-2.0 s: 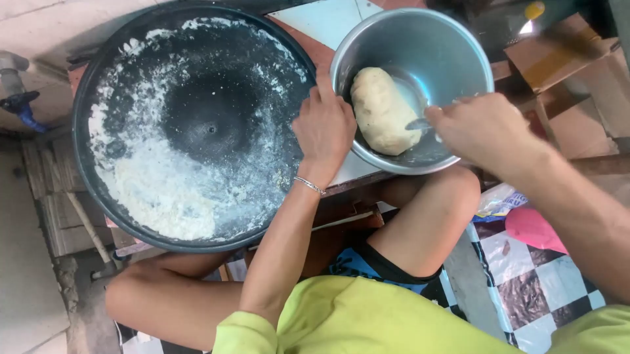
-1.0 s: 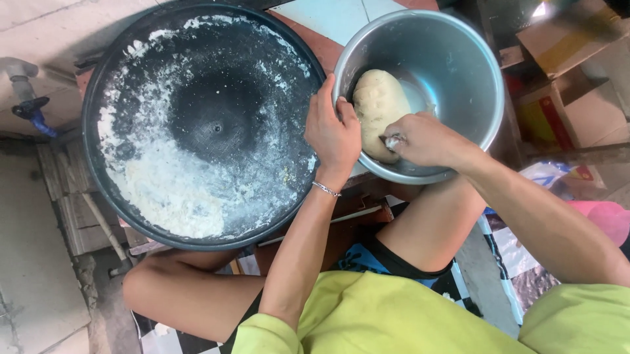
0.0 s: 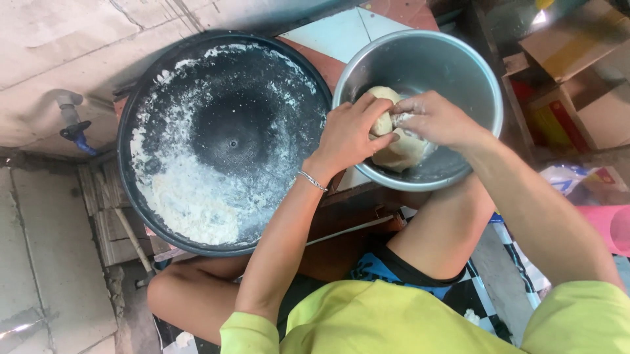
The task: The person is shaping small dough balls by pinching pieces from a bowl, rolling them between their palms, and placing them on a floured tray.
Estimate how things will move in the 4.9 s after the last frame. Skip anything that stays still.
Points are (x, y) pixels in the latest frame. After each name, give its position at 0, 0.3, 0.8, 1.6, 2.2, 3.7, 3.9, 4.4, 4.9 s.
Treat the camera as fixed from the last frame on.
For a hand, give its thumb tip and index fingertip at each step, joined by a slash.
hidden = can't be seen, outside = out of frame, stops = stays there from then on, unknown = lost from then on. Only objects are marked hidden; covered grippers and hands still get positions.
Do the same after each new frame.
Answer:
metal spoon: (404, 118) (406, 110) (414, 141) (443, 157) stops
small dough ball: (382, 122) (374, 113) (296, 139) (279, 167) (250, 171) (283, 179) (267, 176) (286, 176) (271, 182)
left hand: (397, 137)/(391, 107) (389, 118)/(386, 96) (301, 112)/(305, 140) (235, 156)/(267, 135) (210, 172)/(242, 152) (230, 152)/(268, 132) (231, 158)/(257, 130) (235, 157)/(257, 135) (233, 167)/(265, 139)
right hand: (397, 119)/(388, 118) (410, 116)/(403, 113) (445, 141)/(439, 145) (286, 125)/(278, 158) (246, 162)/(235, 171) (306, 137)/(270, 168) (264, 136)/(249, 133) (301, 121)/(267, 149) (284, 151)/(256, 167)

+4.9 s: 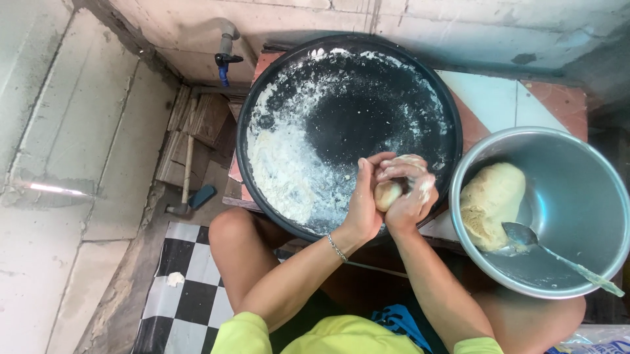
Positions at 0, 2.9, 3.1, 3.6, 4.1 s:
left hand: (357, 162)/(392, 152) (88, 68)/(131, 50) (27, 175)/(105, 131) (308, 186)/(314, 158) (365, 167)/(368, 158)
right hand: (432, 176)/(386, 174) (401, 145)/(380, 157) (403, 145)/(384, 156) (414, 144)/(390, 160) (380, 159)/(384, 143)

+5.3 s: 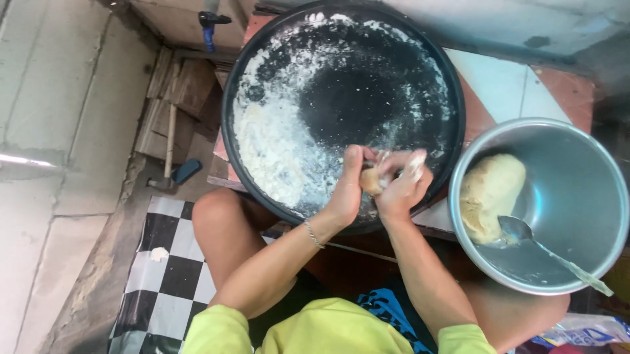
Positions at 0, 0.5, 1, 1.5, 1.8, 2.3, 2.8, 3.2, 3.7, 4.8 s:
small dough ball: (371, 180) (374, 183) (377, 180) (381, 178) (366, 179) (337, 157) (371, 175) (370, 182) (361, 178) (372, 187)
left hand: (350, 147)/(377, 146) (332, 135)/(370, 131) (348, 146)/(389, 146) (376, 150)/(367, 120) (366, 152)/(373, 143) (333, 131)/(343, 130) (353, 142)/(366, 125) (341, 141)/(365, 144) (339, 143)/(374, 151) (359, 154)/(364, 127)
right hand: (413, 153)/(380, 166) (356, 168)/(363, 165) (395, 147)/(382, 140) (394, 152)/(407, 123) (424, 135)/(410, 143) (378, 154)/(391, 133) (396, 147)/(383, 140) (408, 169)/(371, 159) (392, 158)/(370, 135) (387, 157)/(378, 150)

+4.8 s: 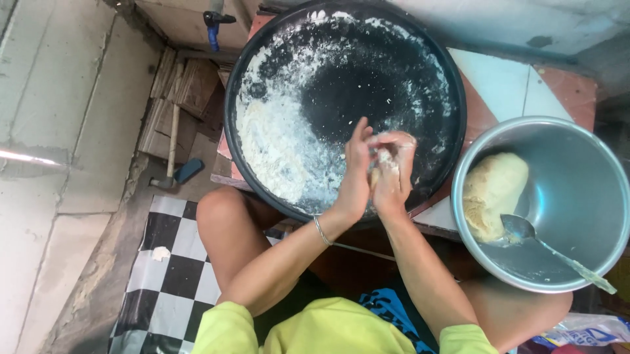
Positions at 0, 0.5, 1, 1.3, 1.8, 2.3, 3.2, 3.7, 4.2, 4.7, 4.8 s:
small dough ball: (374, 177) (352, 164) (336, 149) (354, 161) (367, 174) (380, 189) (376, 187) (374, 186) (381, 196) (363, 188) (371, 190)
left hand: (360, 143)/(366, 118) (338, 131)/(358, 141) (332, 118)/(339, 123) (352, 129)/(362, 113) (367, 151)/(380, 144) (365, 148)/(386, 128) (348, 136)/(378, 149) (354, 148)/(375, 121) (341, 135)/(383, 130) (324, 139)/(363, 135) (324, 140)/(367, 135)
right hand: (389, 146)/(379, 140) (388, 158)/(378, 170) (368, 146)/(363, 155) (377, 154)/(365, 131) (392, 151)/(385, 123) (423, 151)/(394, 149) (389, 161)/(394, 123) (400, 153)/(402, 127) (436, 174)/(385, 153) (377, 168)/(370, 152) (405, 169)/(379, 161)

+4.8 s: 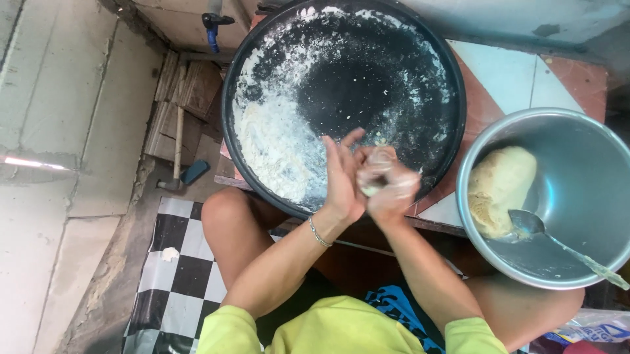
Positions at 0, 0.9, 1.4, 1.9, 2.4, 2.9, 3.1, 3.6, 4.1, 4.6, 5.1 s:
small dough ball: (371, 187) (374, 191) (371, 190) (358, 184) (361, 186) (371, 191) (366, 187) (369, 191) (368, 190) (365, 190) (372, 190)
left hand: (321, 140)/(364, 132) (344, 138)/(381, 128) (334, 138)/(374, 136) (320, 138)/(366, 137) (337, 144)/(374, 133) (349, 139)/(377, 127) (342, 149)/(379, 138) (333, 144)/(367, 129) (321, 139)/(364, 132) (334, 143)/(379, 136) (350, 148)/(383, 135)
right hand: (403, 163)/(376, 157) (422, 145)/(380, 151) (432, 163)/(377, 169) (384, 169)/(358, 154) (378, 149)/(377, 121) (427, 160)/(383, 155) (386, 147)/(380, 128) (413, 147)/(371, 143) (414, 173)/(366, 173) (397, 145)/(389, 123) (412, 152)/(382, 152)

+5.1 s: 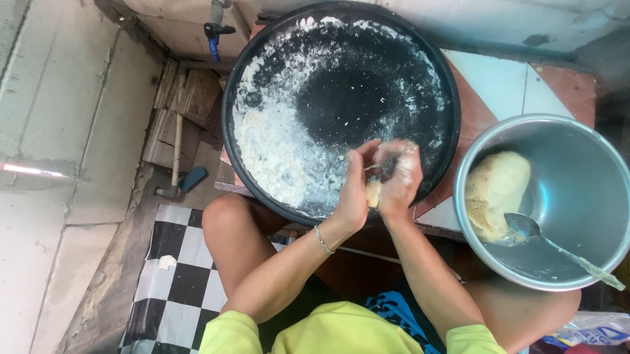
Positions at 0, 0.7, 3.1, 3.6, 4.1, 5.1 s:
small dough ball: (373, 194) (376, 183) (351, 163) (355, 166) (372, 160) (378, 158)
left hand: (351, 152)/(383, 140) (376, 139)/(407, 155) (357, 145)/(362, 145) (361, 147)/(366, 145) (391, 172)/(385, 138) (375, 157)/(371, 138)
right hand: (412, 156)/(382, 156) (388, 172)/(376, 155) unknown

